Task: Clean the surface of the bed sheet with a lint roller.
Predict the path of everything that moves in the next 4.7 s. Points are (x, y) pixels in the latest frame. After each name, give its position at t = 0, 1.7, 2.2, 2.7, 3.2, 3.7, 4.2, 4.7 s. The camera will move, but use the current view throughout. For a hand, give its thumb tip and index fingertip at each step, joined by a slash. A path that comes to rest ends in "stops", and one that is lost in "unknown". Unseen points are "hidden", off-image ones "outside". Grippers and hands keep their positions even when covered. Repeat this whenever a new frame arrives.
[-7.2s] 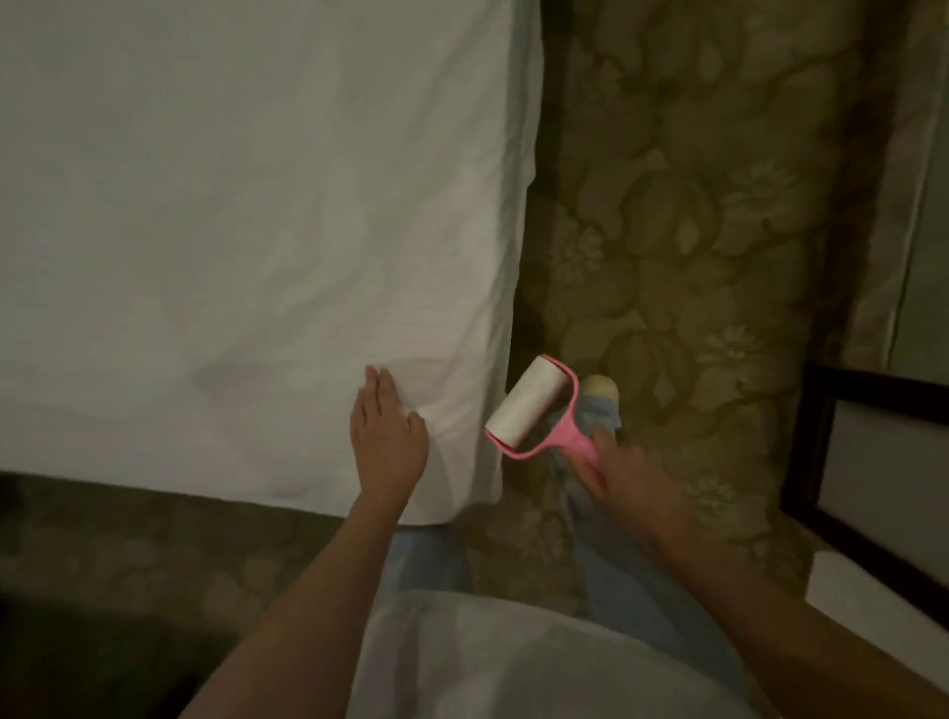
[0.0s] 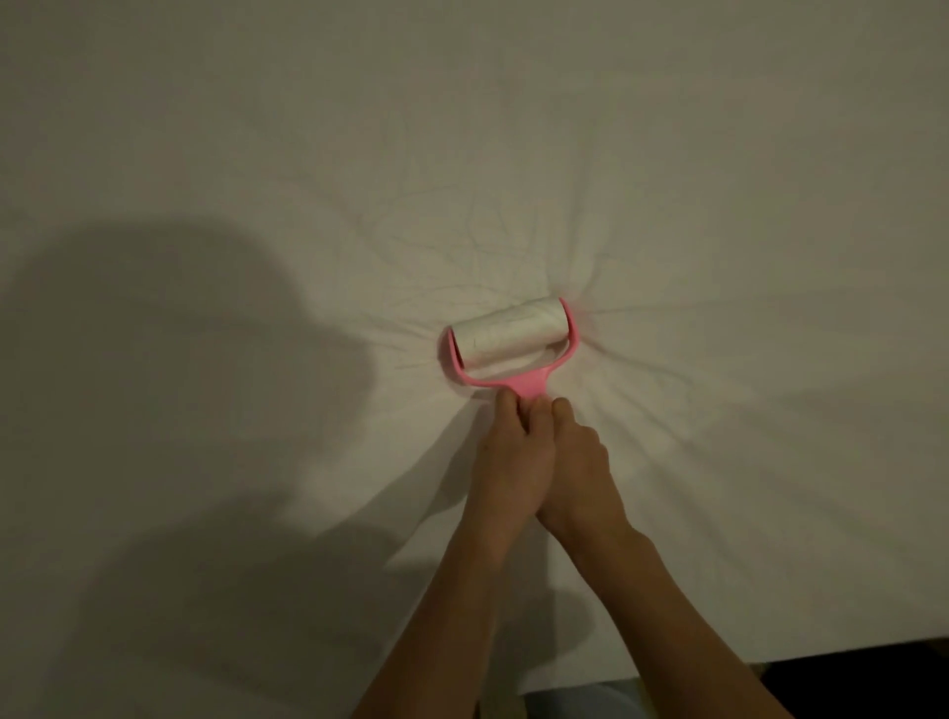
pink lint roller: hidden hidden hidden hidden (512, 316) (543, 382) (459, 121) (514, 368)

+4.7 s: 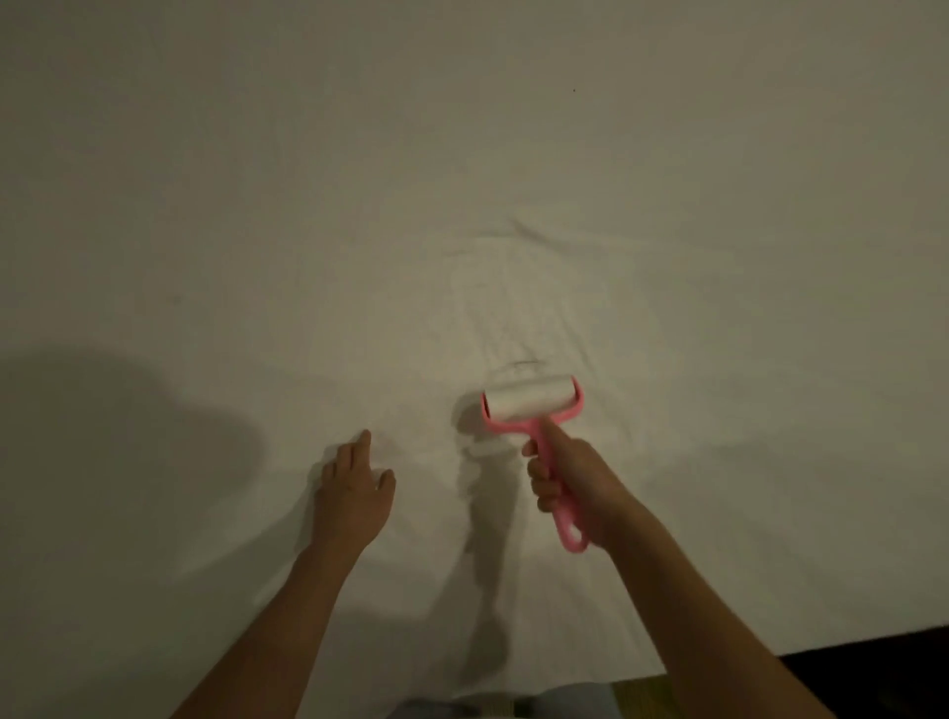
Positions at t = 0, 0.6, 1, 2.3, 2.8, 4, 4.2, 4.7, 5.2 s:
pink lint roller: (535, 418) (517, 386) (506, 282) (508, 291) (564, 594) (639, 687) (544, 635) (466, 263) (483, 307)
left hand: (385, 476)/(364, 435) (386, 437)/(378, 413) (383, 430)/(376, 412) (390, 437)/(377, 413) (399, 520)/(388, 467) (495, 676)/(472, 613) (456, 628)/(436, 571) (394, 396)/(377, 364) (401, 426)/(383, 390)
right hand: (539, 418)/(530, 451) (521, 393)/(517, 419) (511, 288)/(503, 312) (513, 300)/(509, 319) (555, 603)/(556, 644) outside/(657, 714) (553, 677)/(570, 633) (464, 288)/(488, 269) (488, 333)/(508, 309)

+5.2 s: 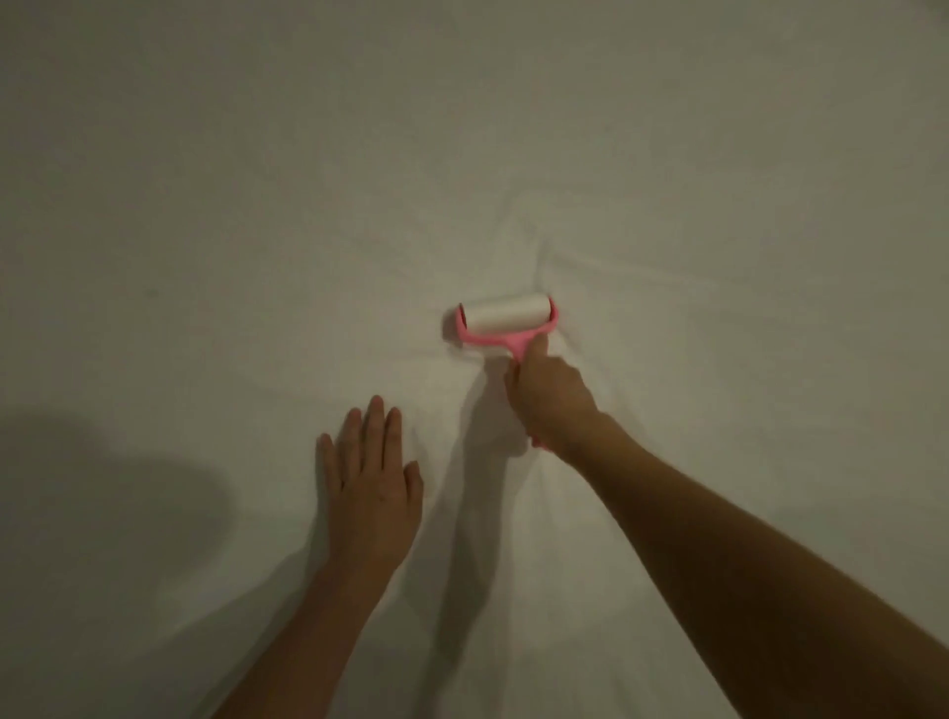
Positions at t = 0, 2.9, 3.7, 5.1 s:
pink lint roller: (510, 331) outside (812, 214) outside
left hand: (405, 465)/(385, 420) outside (842, 212)/(816, 245) outside
right hand: (515, 359)/(537, 337) outside (783, 254)/(784, 243) outside

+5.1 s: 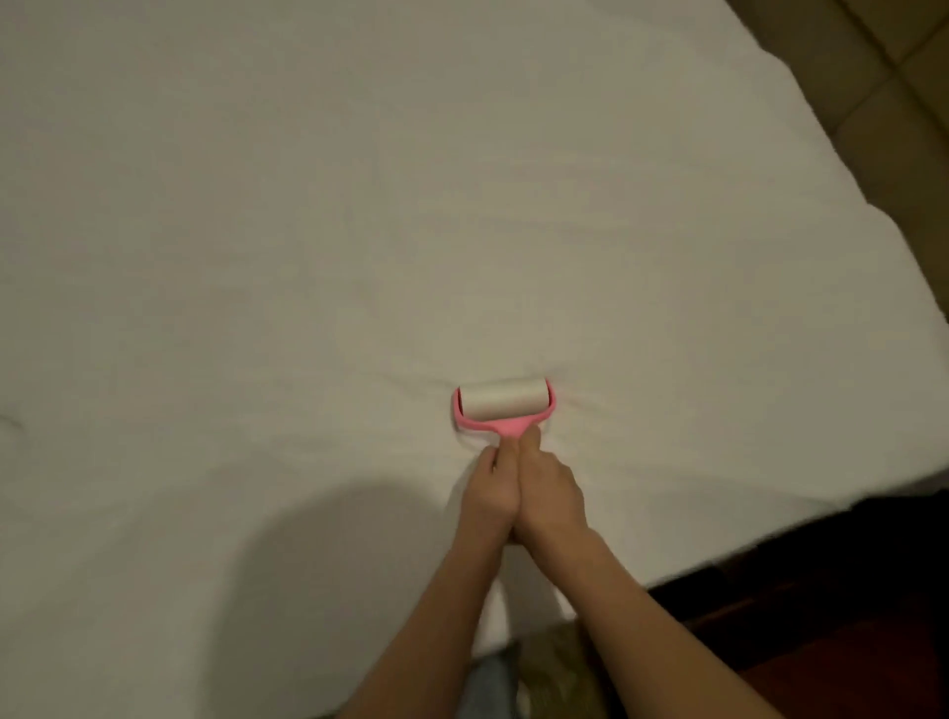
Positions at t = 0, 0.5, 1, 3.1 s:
pink lint roller: (507, 415) (471, 125) (586, 389) (886, 551)
left hand: (519, 440)/(536, 455) (480, 136)/(492, 154) (606, 414)/(627, 422) (935, 594)/outside

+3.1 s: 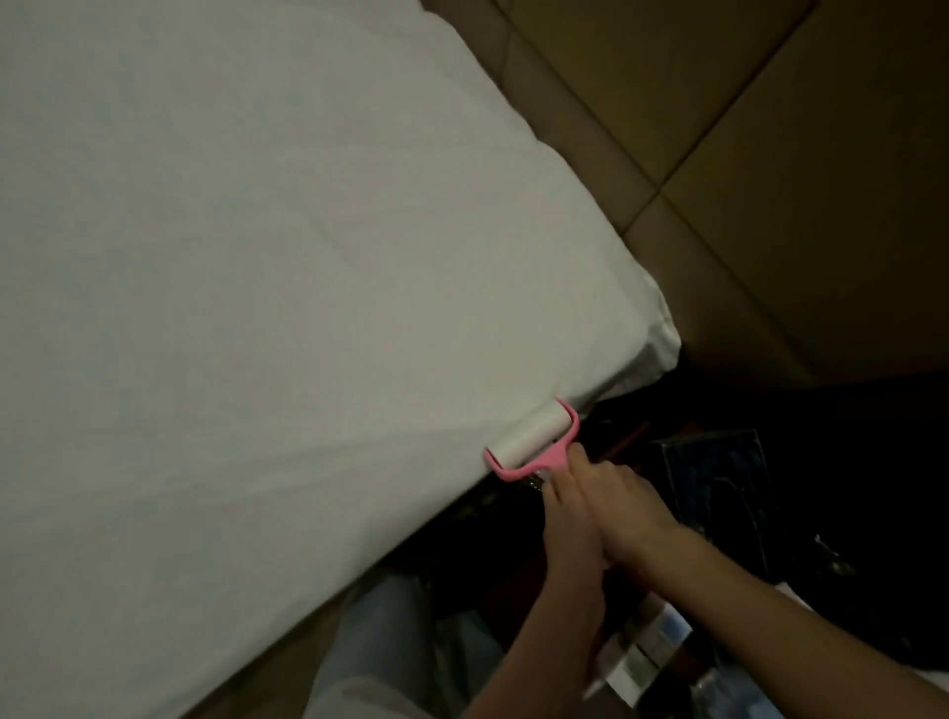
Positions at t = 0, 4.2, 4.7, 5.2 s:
pink lint roller: (540, 448) hidden (566, 572) (568, 612)

